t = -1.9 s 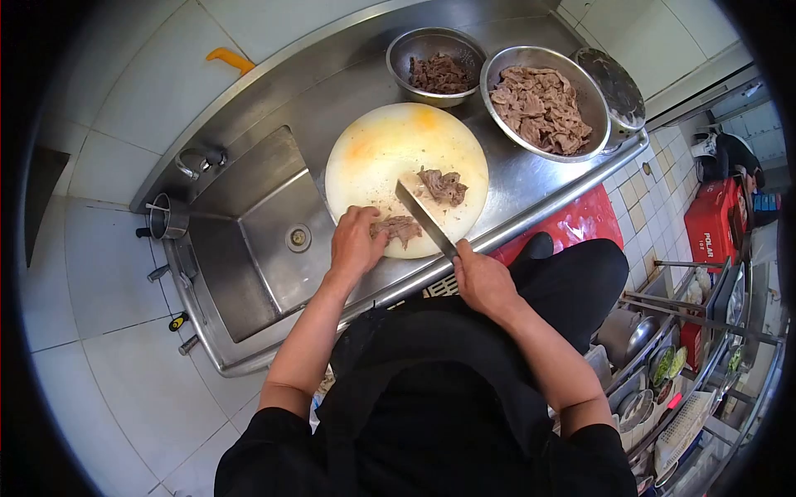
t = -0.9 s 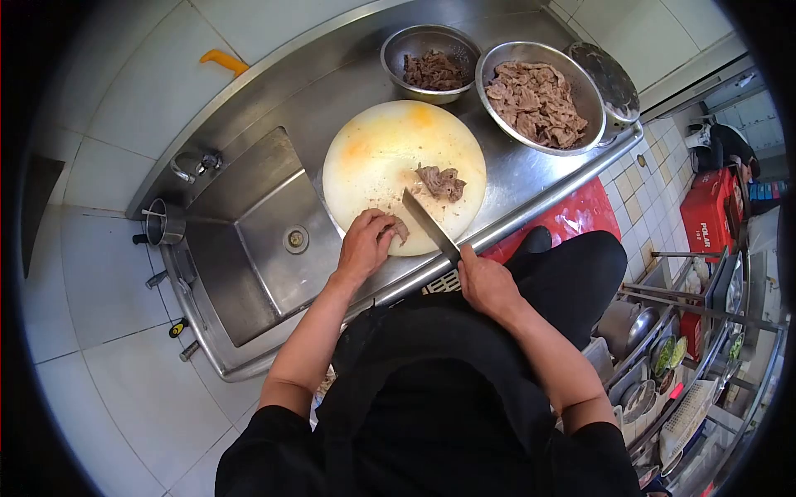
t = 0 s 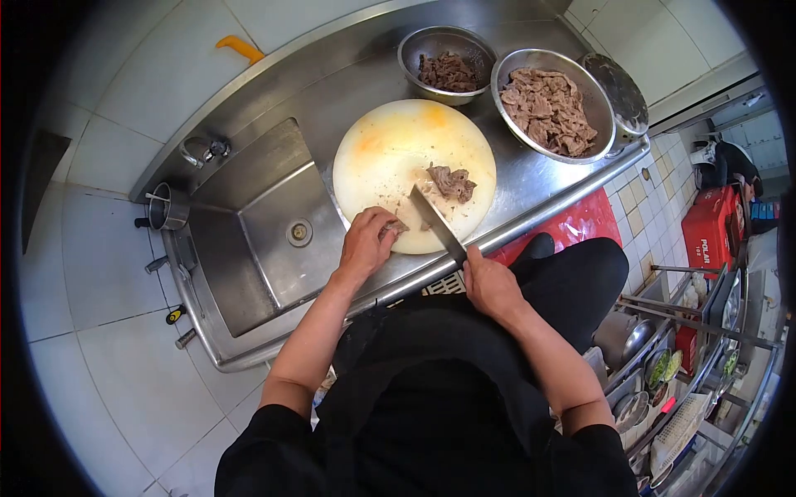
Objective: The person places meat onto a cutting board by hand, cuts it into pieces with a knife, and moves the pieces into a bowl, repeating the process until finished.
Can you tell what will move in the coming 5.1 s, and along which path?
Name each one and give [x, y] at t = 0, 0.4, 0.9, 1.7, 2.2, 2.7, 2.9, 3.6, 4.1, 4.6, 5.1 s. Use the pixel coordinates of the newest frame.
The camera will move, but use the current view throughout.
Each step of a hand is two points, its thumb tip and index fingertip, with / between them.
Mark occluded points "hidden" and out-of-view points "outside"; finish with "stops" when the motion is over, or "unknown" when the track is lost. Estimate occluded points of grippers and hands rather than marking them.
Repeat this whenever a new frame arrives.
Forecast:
steel cleaver knife: [439, 226] [390, 214] [425, 243] [387, 224] [424, 225] [409, 232] [434, 238] [483, 160] [500, 144] [500, 156] [489, 156]
cooked meat slice: [393, 229] [390, 231] [390, 232] [387, 235] [400, 229] [417, 210] [422, 207] [423, 199] [396, 163] hidden hidden
left hand: [396, 232]/[395, 222] [391, 233]/[388, 222] [389, 232]/[386, 222] [385, 237]/[383, 229] [397, 231]/[395, 223] [394, 237]/[394, 230] [393, 230]/[391, 225] [441, 218]/[436, 202] [397, 148]/[399, 151] [430, 116]/[419, 106] [402, 233]/[404, 219]
right hand: [470, 268]/[475, 264] [431, 253]/[432, 247] [461, 278]/[467, 273] [429, 261]/[432, 256] [457, 265]/[464, 260] [448, 268]/[453, 263] [470, 273]/[476, 269] [513, 197]/[519, 196] [526, 186]/[531, 186] [527, 193]/[530, 193] [519, 192]/[521, 191]

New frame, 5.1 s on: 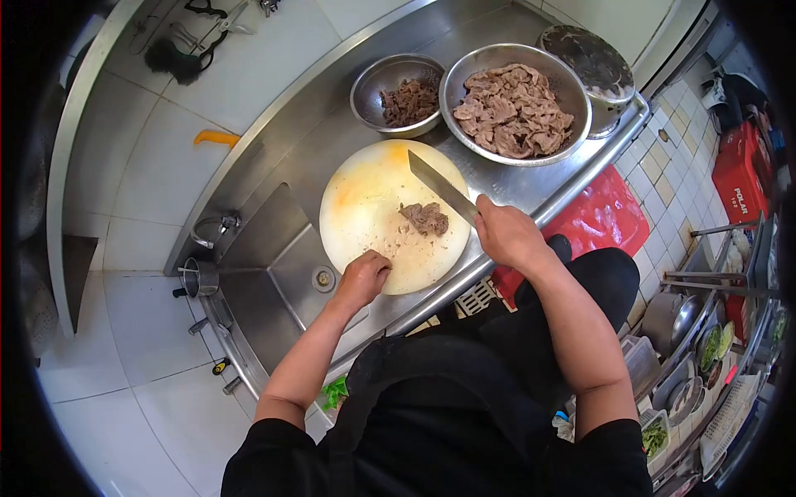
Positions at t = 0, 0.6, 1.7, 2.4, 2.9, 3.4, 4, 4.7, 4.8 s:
steel cleaver knife: [443, 188] [452, 186] [429, 221] [410, 246] [398, 240] [410, 255] [403, 238] [405, 265] [403, 264]
folded cooked meat piece: [424, 219] [426, 219] [404, 251] [402, 263] [401, 263] [403, 266] [390, 266] stops
left hand: [390, 275]/[390, 261] [413, 223]/[403, 213] [407, 250]/[405, 248] [405, 263]/[404, 255] [404, 261]/[403, 253] [405, 264]/[403, 258] [399, 265]/[394, 252] stops
right hand: [481, 217]/[488, 213] [486, 216]/[493, 213] [463, 249]/[472, 244] [444, 281]/[453, 277] [431, 275]/[440, 270] [447, 295]/[451, 289] [439, 278]/[443, 272] [448, 307]/[447, 300] [447, 306]/[447, 298]

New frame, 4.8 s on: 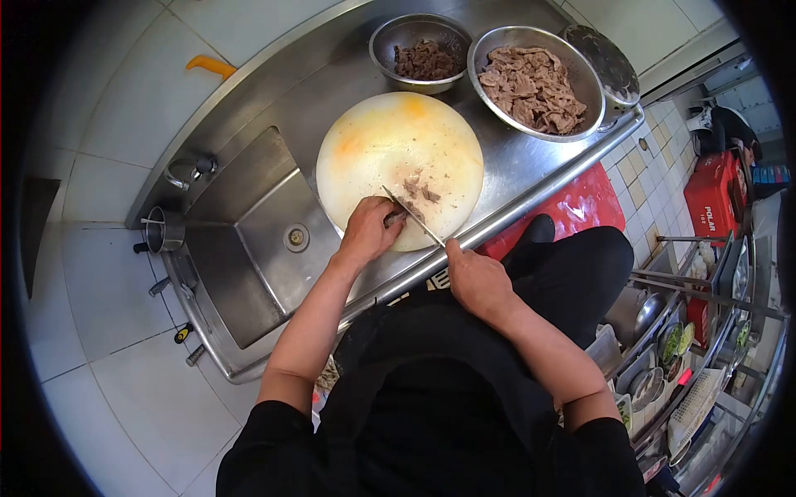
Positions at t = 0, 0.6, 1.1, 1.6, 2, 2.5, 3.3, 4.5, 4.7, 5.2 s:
steel cleaver knife: [415, 217] [420, 209] [418, 232] [390, 210] [422, 218] [400, 228] [402, 232] [386, 227] [381, 222] [402, 239]
folded cooked meat piece: [396, 219] [392, 223] [394, 224] [392, 225] [385, 229] [382, 227] [373, 226] [368, 230] [368, 231] [413, 200]
left hand: [402, 222]/[400, 211] [387, 229]/[384, 217] [393, 227]/[388, 215] [392, 228]/[391, 217] [383, 235]/[380, 222] [386, 232]/[378, 222] [380, 229]/[375, 217] [377, 234]/[373, 222] [377, 234]/[373, 225] [365, 227]/[360, 218]
right hand: [460, 265]/[459, 257] [458, 252]/[461, 246] [462, 274]/[464, 268] [434, 252]/[433, 242] [459, 264]/[462, 258] [445, 272]/[445, 265] [445, 273]/[448, 268] [434, 269]/[435, 263] [426, 263]/[426, 257] [443, 271]/[448, 265]

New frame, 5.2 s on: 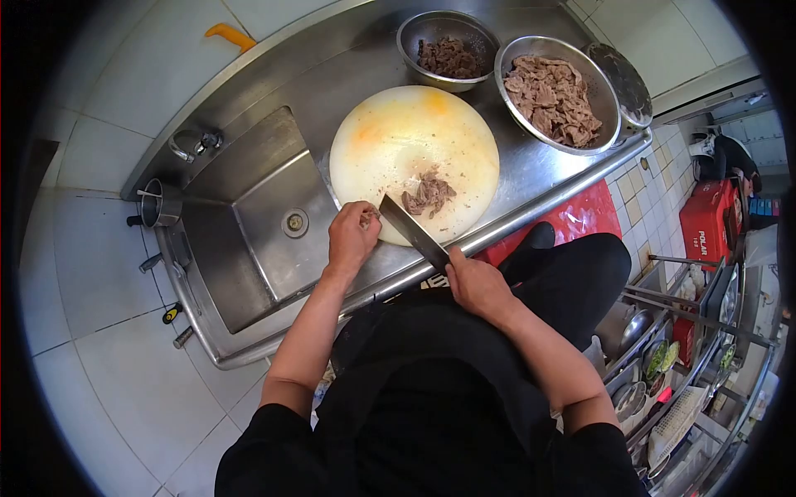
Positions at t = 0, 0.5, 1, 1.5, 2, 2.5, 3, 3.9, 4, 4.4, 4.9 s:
steel cleaver knife: [414, 234] [482, 178] [493, 171] [493, 171] [494, 168] [494, 166] [494, 167] [432, 214] [439, 218] [421, 207] [431, 227]
folded cooked meat piece: [428, 195] [430, 193] [441, 193] [424, 164] hidden hidden hidden hidden hidden hidden hidden
small cooked meat slice: hidden hidden hidden hidden hidden [516, 87] [512, 71] [420, 212] [422, 212] [420, 213] [416, 223]
left hand: [377, 217]/[372, 208] [411, 210]/[413, 188] [448, 210]/[442, 171] [435, 163]/[430, 159] [453, 17]/[427, 14] [521, 93]/[521, 82] [503, 72]/[505, 78] [418, 228]/[419, 215] [418, 228]/[419, 216] [418, 229]/[421, 217] [411, 235]/[409, 224]
right hand: [454, 269]/[458, 264] [511, 223]/[520, 219] [520, 207]/[525, 203] [521, 206]/[525, 204] [523, 205]/[524, 203] [525, 209]/[525, 204] [526, 204]/[524, 202] [476, 259]/[479, 256] [484, 264]/[485, 258] [465, 255]/[463, 246] [477, 273]/[477, 266]

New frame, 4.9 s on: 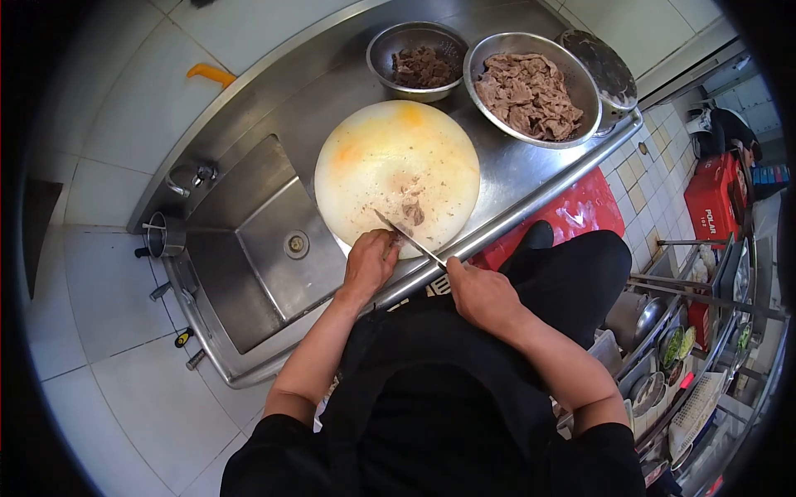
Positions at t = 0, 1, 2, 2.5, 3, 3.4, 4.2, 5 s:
steel cleaver knife: [410, 240] [467, 176] [461, 177] [462, 174] [461, 179] [457, 179] [424, 203] [430, 227]
small cooked meat slice: [400, 236] [415, 216] hidden hidden hidden hidden hidden hidden
large cooked meat piece: hidden hidden [499, 93] [480, 80] [418, 173] [400, 216] [413, 224] [410, 220]
left hand: [397, 249]/[394, 238] [404, 234]/[425, 217] [504, 98]/[500, 77] [473, 67]/[476, 66] [398, 155]/[414, 151] [393, 220]/[393, 204] [417, 231]/[414, 213] [418, 231]/[420, 219]
right hand: [461, 281]/[460, 274] [500, 210]/[505, 205] [503, 213]/[496, 206] [507, 213]/[496, 202] [496, 206]/[494, 201] [490, 207]/[492, 200] [462, 242]/[469, 237] [477, 272]/[477, 264]

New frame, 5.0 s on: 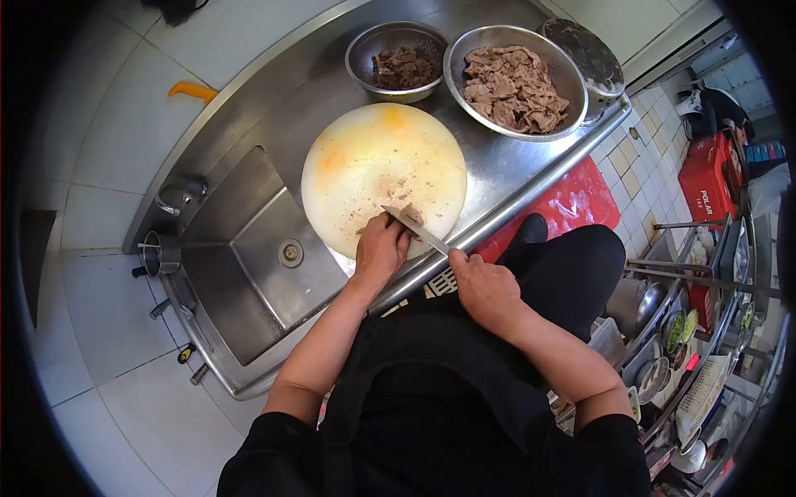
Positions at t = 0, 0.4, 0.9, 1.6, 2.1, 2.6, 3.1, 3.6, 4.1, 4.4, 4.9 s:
steel cleaver knife: [418, 230] [404, 200] [423, 238] [403, 216] [414, 244] [404, 240] [401, 229] [401, 247] [389, 225] [402, 250] [370, 224]
large cooked meat piece: [398, 224] [404, 225] [403, 227] [394, 237] [392, 243] [390, 241] [387, 241] [384, 240] [381, 244] [379, 248] [375, 248]
left hand: [408, 235]/[409, 222] [410, 233]/[408, 222] [402, 235]/[399, 223] [393, 237]/[391, 228] [389, 240]/[381, 233] [390, 242]/[384, 235] [381, 255]/[381, 235] [382, 253]/[379, 234] [383, 254]/[374, 236] [385, 254]/[375, 238] [372, 259]/[369, 242]
right hand: [468, 272]/[468, 265] [449, 242]/[448, 231] [474, 285]/[471, 273] [452, 261]/[449, 247] [461, 287]/[462, 278] [453, 282]/[449, 267] [447, 275]/[449, 262] [451, 287]/[448, 278] [436, 267]/[433, 253] [453, 291]/[448, 278] [421, 261]/[416, 249]

